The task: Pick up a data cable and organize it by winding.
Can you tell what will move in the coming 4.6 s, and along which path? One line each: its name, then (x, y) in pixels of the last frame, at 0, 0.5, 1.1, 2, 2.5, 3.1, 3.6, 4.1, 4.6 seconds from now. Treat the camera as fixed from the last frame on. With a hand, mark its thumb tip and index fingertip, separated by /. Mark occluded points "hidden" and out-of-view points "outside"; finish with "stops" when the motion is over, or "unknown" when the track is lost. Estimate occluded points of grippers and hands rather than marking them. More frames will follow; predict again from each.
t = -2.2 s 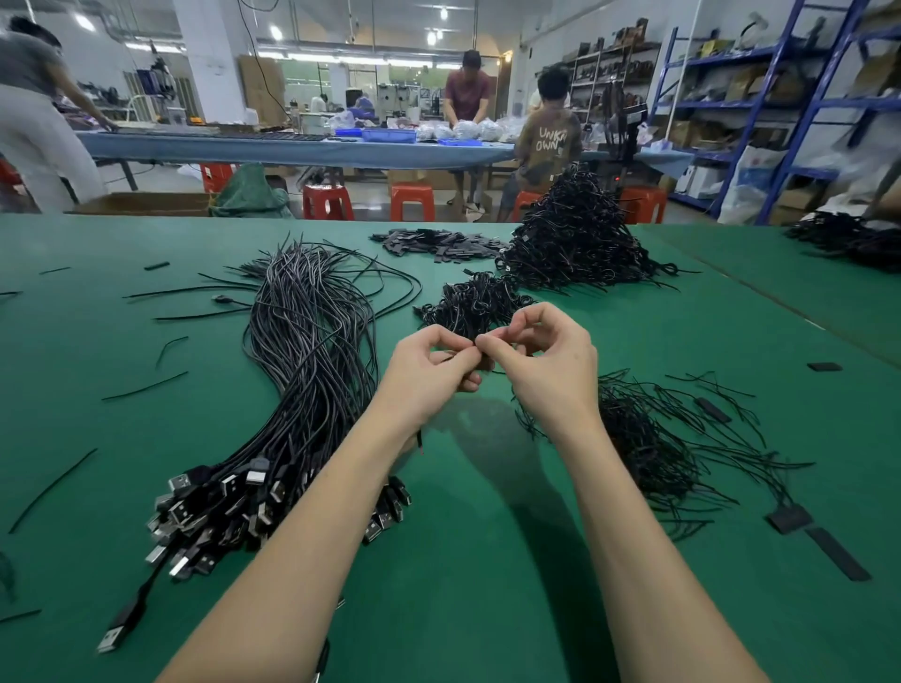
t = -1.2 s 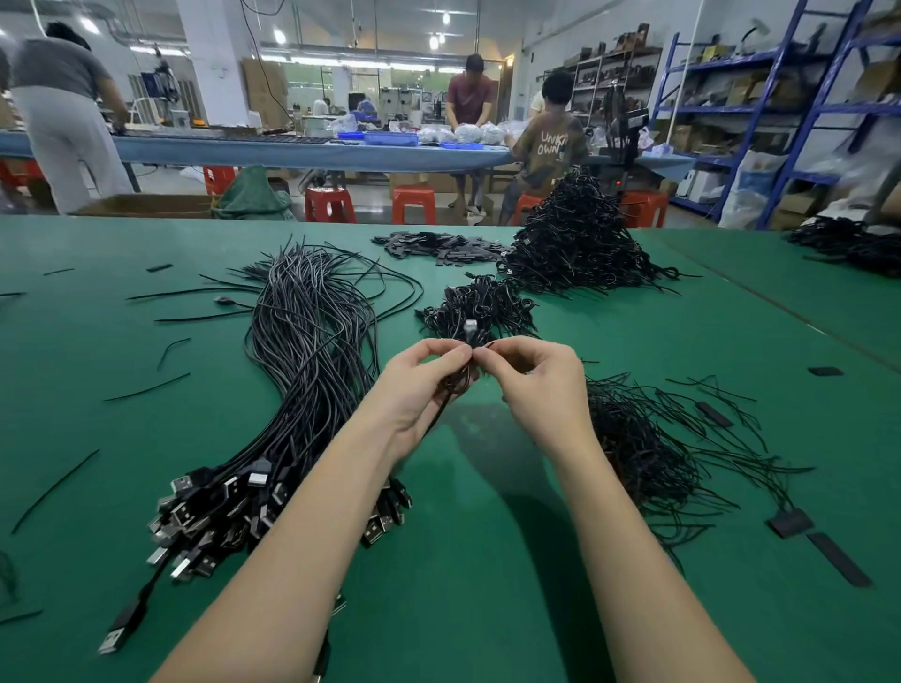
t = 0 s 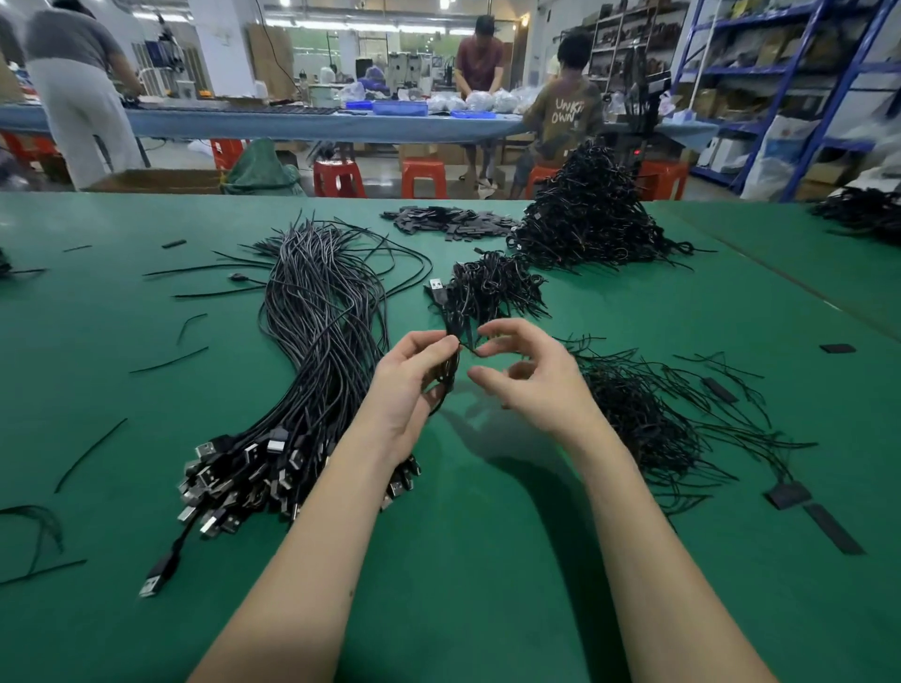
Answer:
black USB data cable: (449, 352) (460, 354) (451, 352) (449, 356) (456, 329) (483, 269) hidden hidden hidden
left hand: (457, 343)/(449, 339) (466, 349)/(456, 343) (458, 346)/(453, 342) (455, 343)/(453, 341) (455, 306)/(446, 312) (493, 253)/(485, 250) (452, 336)/(434, 364) (418, 321)/(421, 361) (535, 320)/(515, 369)
right hand: (472, 365)/(478, 337) (476, 344)/(473, 361) (464, 354)/(471, 347) (470, 350)/(472, 356) (498, 342)/(487, 362) (482, 370)/(478, 390) (439, 393)/(452, 398) (410, 391)/(402, 393) (553, 298)/(468, 344)

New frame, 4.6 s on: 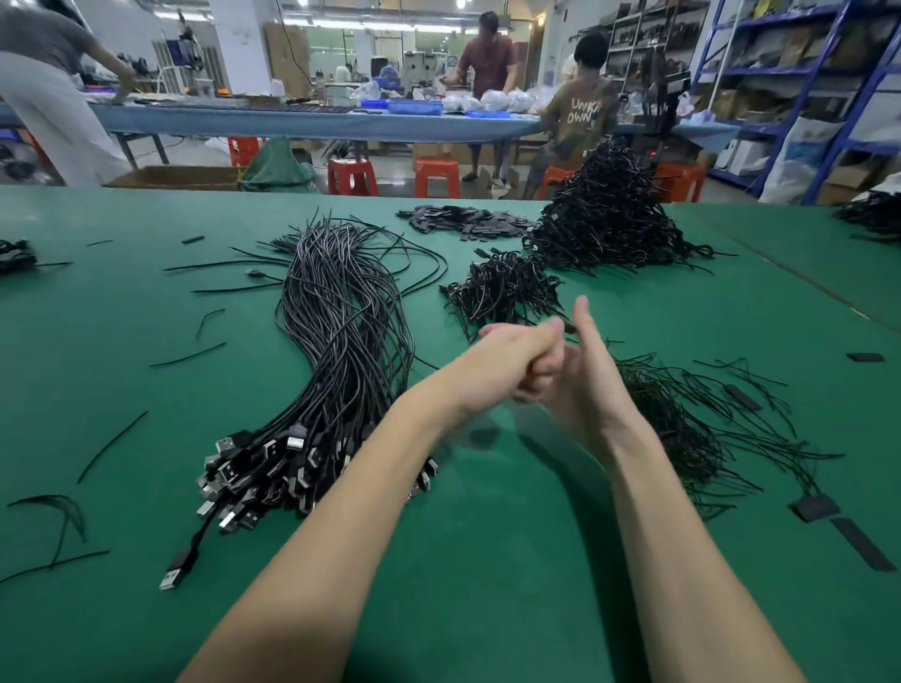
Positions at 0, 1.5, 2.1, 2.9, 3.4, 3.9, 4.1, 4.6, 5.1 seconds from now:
black USB data cable: hidden (512, 388) (454, 345) (490, 351) (483, 340) (503, 349) (505, 346) (512, 338) (503, 342)
left hand: (557, 321)/(536, 370) (495, 330)/(510, 376) (466, 290)/(510, 324) (492, 304)/(524, 326) (480, 313)/(507, 342) (492, 310)/(486, 335) (492, 321)/(497, 350) (498, 328)/(496, 348) (489, 344)/(492, 356)
right hand: (574, 300)/(486, 344) (513, 332)/(518, 329) (485, 411)/(505, 411) (499, 373)/(495, 376) (500, 383)/(492, 393) (527, 339)/(501, 340) (518, 347)/(512, 349) (513, 340)/(509, 339) (497, 335)/(489, 334)

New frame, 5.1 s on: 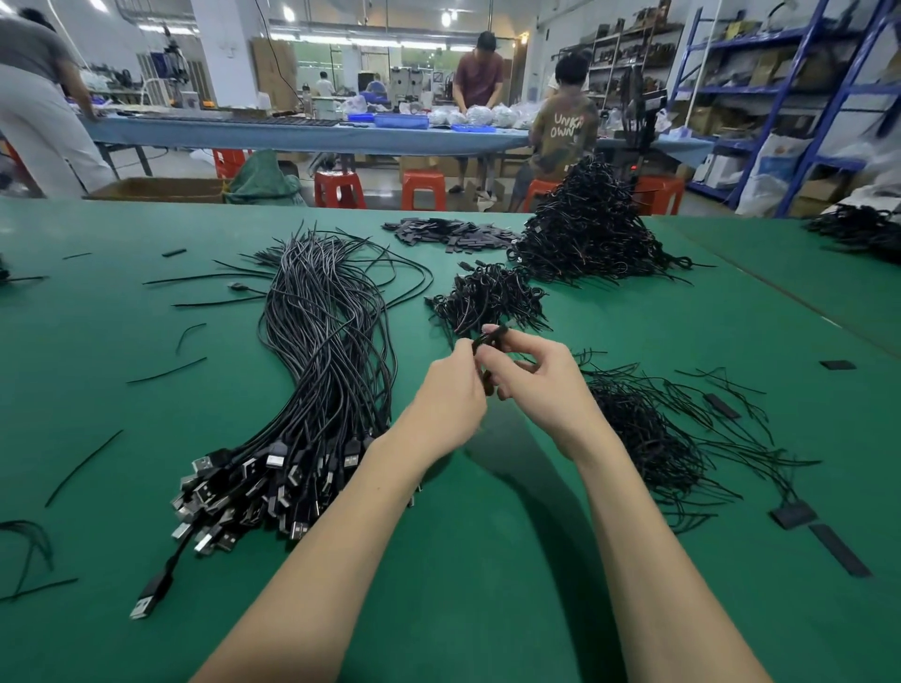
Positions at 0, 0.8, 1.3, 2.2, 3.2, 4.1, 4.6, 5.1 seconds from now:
black USB data cable: (487, 355) (481, 363) (469, 356) (474, 363) (508, 401) (473, 370) (471, 360) (458, 355)
black twist tie: hidden hidden (523, 386) (479, 364) (503, 391) (484, 358) (477, 351) (470, 343)
left hand: (474, 357)/(476, 369) (468, 361)/(469, 369) (455, 356)/(454, 365) (457, 352)/(457, 363) (500, 396)/(492, 402) (485, 365)/(478, 339) (474, 350)/(473, 344) (465, 338)/(450, 341)
right hand: (481, 348)/(473, 348) (543, 391)/(548, 389) (547, 375)/(543, 378) (487, 371)/(470, 361) (513, 384)/(547, 361) (486, 352)/(494, 364) (480, 349)/(480, 356) (464, 374)/(474, 346)

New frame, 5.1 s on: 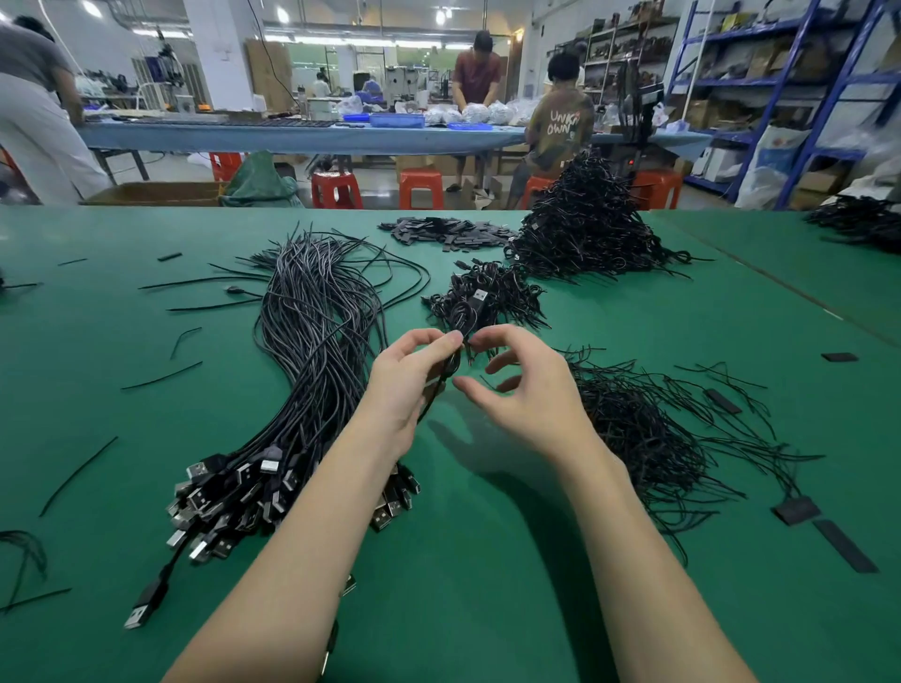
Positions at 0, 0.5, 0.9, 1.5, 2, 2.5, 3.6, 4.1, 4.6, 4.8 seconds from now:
black USB data cable: (455, 355) (457, 361) (461, 364) (453, 372) (454, 361) (437, 336) hidden hidden hidden hidden
black USB data cable: hidden hidden hidden hidden hidden hidden hidden hidden (426, 454) (486, 400)
black twist tie: (466, 342) (468, 350) (473, 357) (466, 362) (465, 353) hidden hidden hidden hidden hidden
left hand: (461, 337)/(446, 340) (468, 348)/(454, 347) (471, 351)/(457, 349) (464, 354)/(452, 354) (467, 348)/(455, 347) (436, 315)/(426, 317) (460, 329)/(458, 336) (441, 343)/(451, 360) (444, 351)/(447, 383) (489, 372)/(471, 430)
right hand: (460, 373)/(470, 345) (471, 351)/(468, 362) (477, 359)/(473, 366) (472, 362)/(469, 378) (467, 359)/(467, 368) (487, 374)/(486, 394) (495, 393)/(502, 390) (424, 471)/(431, 460) (456, 463)/(439, 459) (500, 397)/(500, 408)

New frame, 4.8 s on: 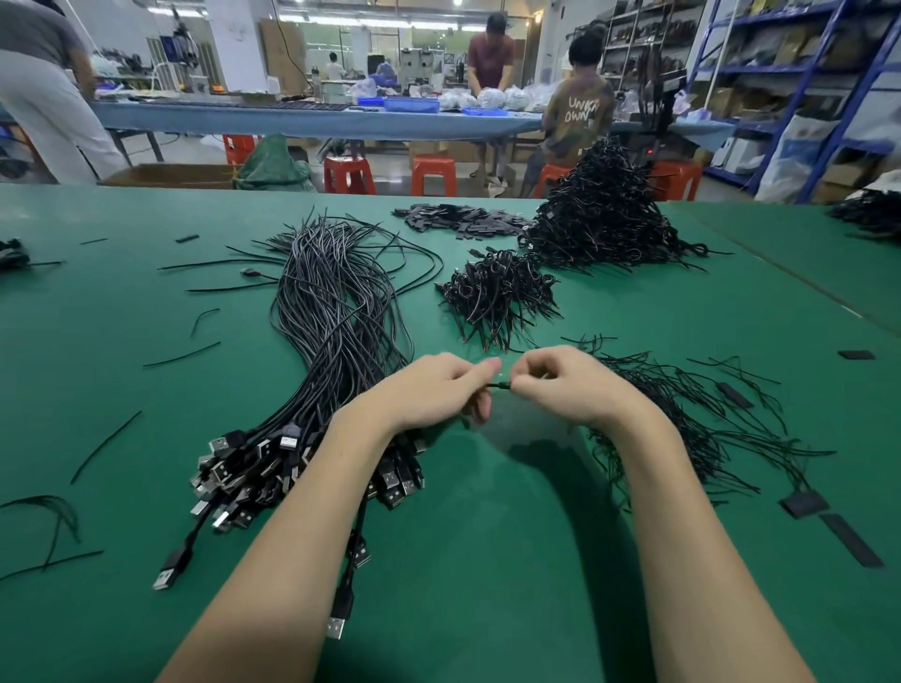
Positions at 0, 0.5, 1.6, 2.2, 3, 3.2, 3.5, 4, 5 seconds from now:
black USB data cable: (497, 386) (481, 361) (480, 388) (455, 357) (455, 342) (476, 375) (494, 339) (475, 341) (488, 342)
left hand: (501, 359)/(481, 414) (471, 292)/(477, 318) (408, 277)/(393, 299) (445, 288)/(491, 285) (464, 291)/(502, 307) (503, 348)/(523, 395) (482, 325)/(494, 360) (464, 305)/(509, 322) (473, 312)/(481, 330)
right hand: (511, 383)/(510, 394) (497, 398)/(462, 379) (515, 415)/(522, 446) (489, 412)/(495, 408) (490, 403)/(496, 395) (501, 376)/(514, 369) (510, 345)/(505, 327) (493, 378)/(476, 383) (530, 327)/(526, 324)

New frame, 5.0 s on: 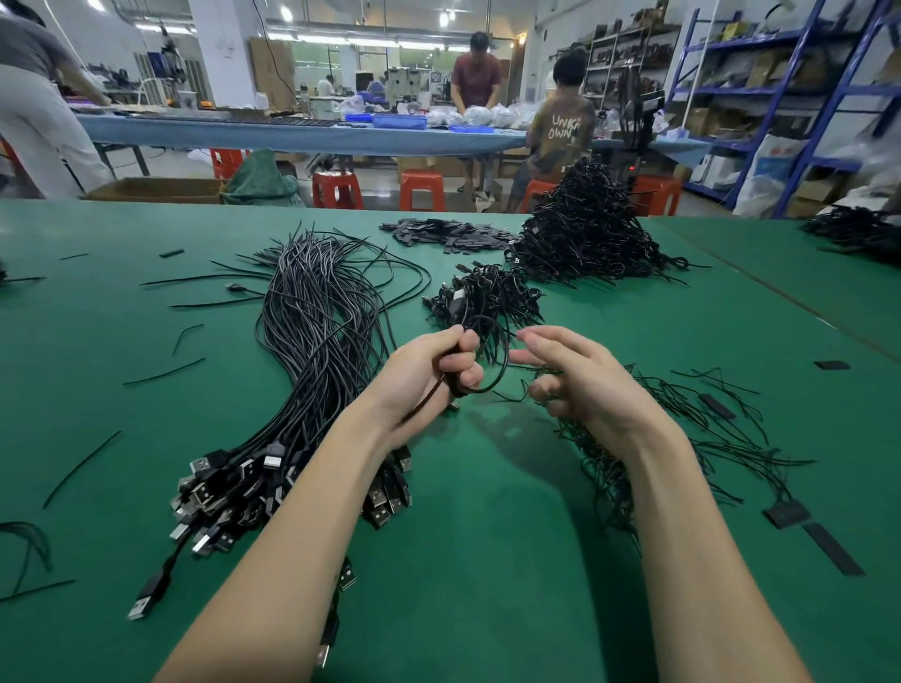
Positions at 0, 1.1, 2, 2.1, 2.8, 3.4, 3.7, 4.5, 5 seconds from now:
black USB data cable: (476, 358) (490, 351) (465, 362) (464, 360) (470, 359) (466, 349) (496, 392) (457, 370) (479, 367)
black twist tie: hidden hidden (507, 403) (511, 405) (493, 342) (477, 357) (499, 386) (469, 365) (482, 360)
left hand: (460, 328)/(469, 347) (479, 360)/(491, 367) (463, 359)/(457, 358) (463, 359)/(457, 359) (467, 359)/(460, 367) (462, 339)/(456, 356) (499, 378)/(482, 389) (470, 368)/(472, 360) (477, 368)/(476, 359)
right hand: (517, 343)/(513, 339) (489, 360)/(478, 334) (516, 398)/(518, 397) (520, 396)/(523, 402) (492, 344)/(499, 336) (480, 362)/(480, 360) (505, 401)/(501, 391) (471, 365)/(474, 362) (485, 357)/(485, 363)

